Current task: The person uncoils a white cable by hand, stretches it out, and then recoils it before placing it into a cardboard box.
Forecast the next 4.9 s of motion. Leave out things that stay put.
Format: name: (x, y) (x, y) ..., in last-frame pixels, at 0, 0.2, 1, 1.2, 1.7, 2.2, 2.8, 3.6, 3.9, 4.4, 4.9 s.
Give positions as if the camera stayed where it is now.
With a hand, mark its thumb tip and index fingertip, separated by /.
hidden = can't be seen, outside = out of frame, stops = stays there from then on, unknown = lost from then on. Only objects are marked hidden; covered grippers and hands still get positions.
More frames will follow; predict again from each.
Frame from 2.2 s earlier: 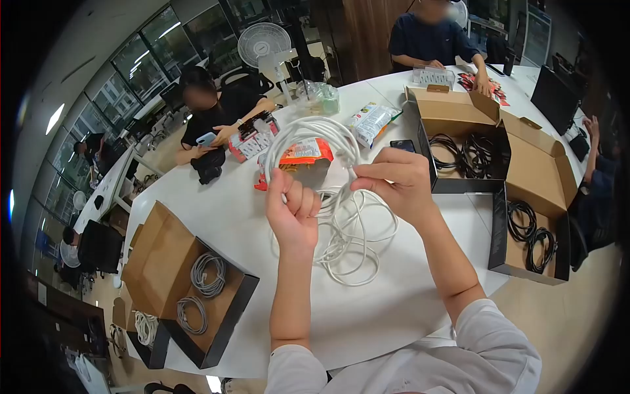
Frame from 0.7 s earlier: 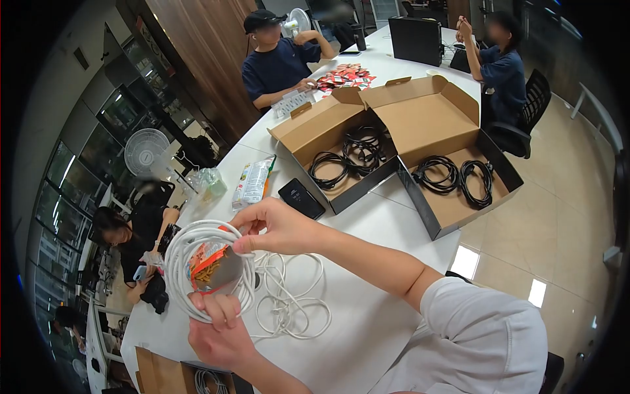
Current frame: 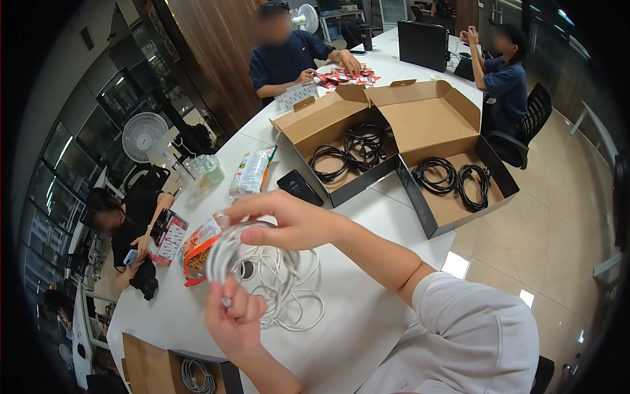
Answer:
thick white coiled cable: (246, 261) (265, 263) (258, 265) (259, 257) (259, 260) (235, 281) (243, 284) (251, 292) (253, 302) (267, 302) outside
left hand: (208, 280)/(226, 296) (227, 272)/(246, 289) (220, 265)/(244, 286) (220, 270)/(254, 292) (236, 272)/(261, 299) (214, 286)/(234, 305) (219, 286)/(231, 281) (251, 286)/(236, 274) (265, 311)/(223, 264) (240, 358)/(217, 330) outside
right hand: (243, 241)/(224, 220) (244, 231)/(246, 226) (235, 229)/(237, 225) (237, 229)/(242, 232) (234, 234)/(231, 218) (233, 281)/(224, 261) (240, 302)/(258, 280) (281, 288)/(263, 270) (288, 295)/(243, 266) (262, 297)/(229, 285) outside/(205, 393)

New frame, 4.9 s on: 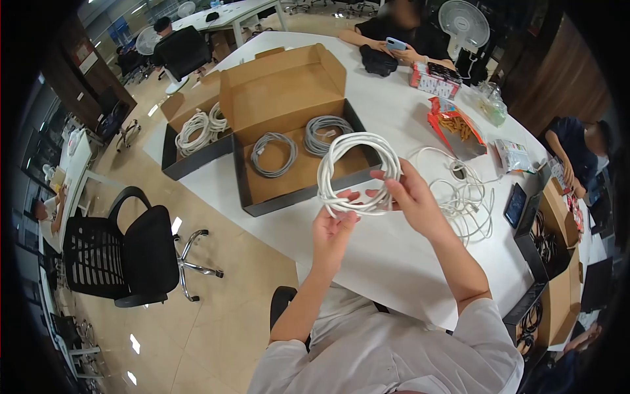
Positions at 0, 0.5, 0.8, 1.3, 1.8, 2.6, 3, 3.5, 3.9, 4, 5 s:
thick white coiled cable: (358, 174) (259, 201) (176, 176) (200, 126) (205, 130) stops
yellow snack stick: hidden hidden hidden hidden hidden hidden hidden hidden (508, 177) (528, 190) (572, 307)
left hand: (354, 212)/(350, 191) (253, 227)/(253, 219) (174, 199)/(176, 193) (187, 134)/(191, 135) (189, 133)/(184, 132) (465, 150)/(471, 143) (467, 138)/(461, 124) (465, 133)/(461, 119) (502, 183)/(500, 178) (522, 196)/(523, 191) (568, 307)/(576, 303)
right hand: (389, 179)/(384, 161) (317, 221)/(317, 191) (322, 264)/(314, 241) (319, 263)/(314, 242) (324, 265)/(322, 250) (442, 257)/(442, 250) (441, 252)/(441, 245) (437, 252)/(439, 249) (435, 257)/(436, 253) stops

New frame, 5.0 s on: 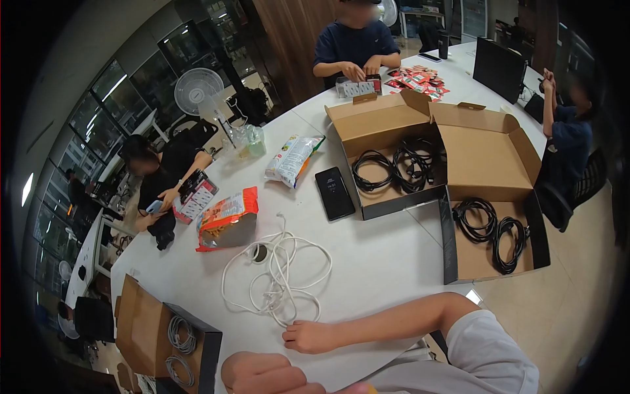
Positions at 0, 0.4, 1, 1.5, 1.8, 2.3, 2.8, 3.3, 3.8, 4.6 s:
white network cable: (279, 276) (279, 276) (279, 276) (279, 276) (279, 276) (282, 276) (262, 267) (282, 301) (291, 300) (309, 284)
thin white cable: (275, 287) (275, 287) (275, 287) (275, 287) (275, 287) (275, 287) (265, 280) (282, 299) (302, 302) (299, 314)
left hand: outside/(364, 389) (310, 389)/(300, 373) (299, 377)/(300, 361) outside outside/(207, 389) (286, 314)/(274, 302) (235, 291)/(241, 292) (262, 312)/(257, 293) (279, 319)/(278, 297) (236, 299)/(232, 270)
right hand: (299, 349)/(296, 347) (296, 351)/(292, 348) (262, 306)/(237, 326) (288, 393)/(273, 375) (292, 388)/(277, 376) (295, 387)/(286, 378) (290, 380)/(283, 371) (272, 308)/(257, 290) (324, 326)/(283, 301) (318, 264)/(310, 255)

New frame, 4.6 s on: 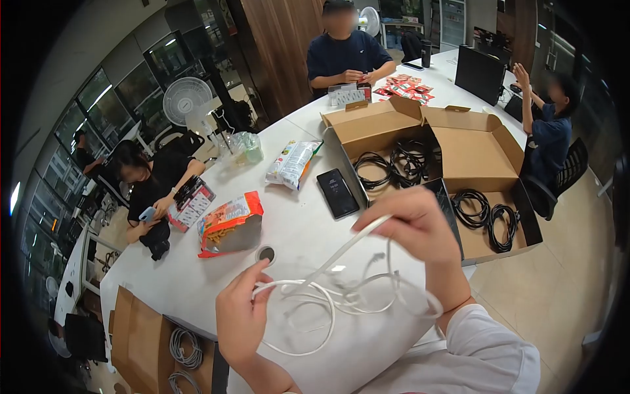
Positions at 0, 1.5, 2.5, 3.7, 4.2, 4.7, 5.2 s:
white network cable: (330, 276) (260, 261) (303, 250) (302, 228) (288, 219) (297, 217) (285, 212)
thin white cable: (335, 298) (278, 281) (287, 294) (284, 307) stops
left hand: (266, 293)/(261, 261) (147, 274)/(155, 256) (231, 258)/(253, 244) (228, 241)/(250, 230) (230, 256)/(237, 220) (246, 243)/(254, 214) (217, 248)/(222, 216)
right hand: (371, 230)/(361, 225) (398, 133)/(390, 129) (287, 273)/(285, 272) (357, 163)/(348, 176) (350, 204)/(338, 204) (370, 169)/(353, 190) (348, 167)/(336, 174)

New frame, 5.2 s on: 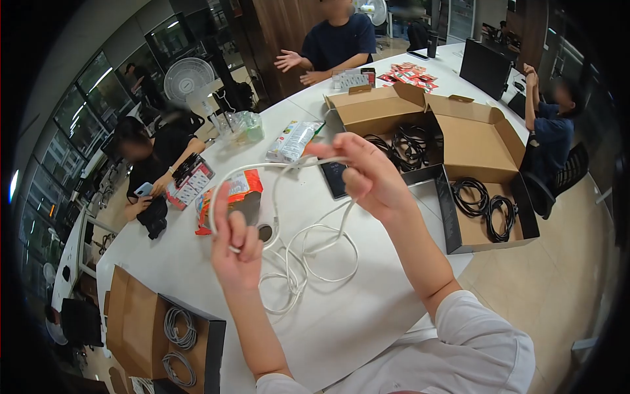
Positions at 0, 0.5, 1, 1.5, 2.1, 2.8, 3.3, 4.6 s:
white network cable: (285, 187) (281, 195) (253, 211) (309, 226) (303, 210) (288, 224) (271, 217) (214, 243)
left hand: (216, 218)/(222, 186) (207, 250)/(200, 197) (219, 242)/(209, 199) (276, 277)/(280, 221) (274, 229)/(266, 197) (241, 231)/(266, 197) (225, 213)/(235, 235) (151, 250)/(168, 259)
right hand: (353, 139)/(341, 145) (311, 185)/(307, 149) (315, 244)/(299, 216) (322, 212)/(333, 205) (321, 183)/(325, 200) (310, 209)/(317, 217) (311, 227)/(307, 212) (405, 244)/(371, 219)

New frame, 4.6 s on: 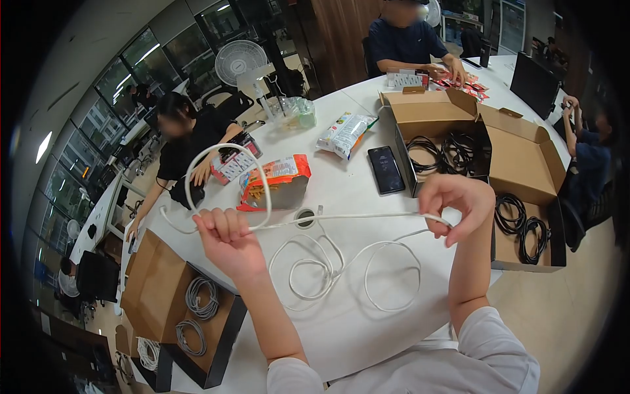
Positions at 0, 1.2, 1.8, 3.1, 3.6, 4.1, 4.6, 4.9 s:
white network cable: (266, 217) (340, 208) (345, 221) (329, 199) (334, 206) (337, 206) (293, 220) (302, 216)
left hand: (194, 216)/(212, 228) (311, 190)/(333, 203) (304, 195)/(317, 215) (284, 192)/(292, 208) (323, 195)/(326, 202) (297, 199)/(303, 206) (165, 231)/(180, 244) (156, 241)/(169, 249)
right hand: (450, 245)/(423, 215) (335, 219)/(330, 207) (355, 185)/(352, 180) (361, 168)/(349, 165) (352, 201)/(351, 214) (364, 185)/(362, 149) (466, 125)/(459, 118) (478, 125)/(459, 119)

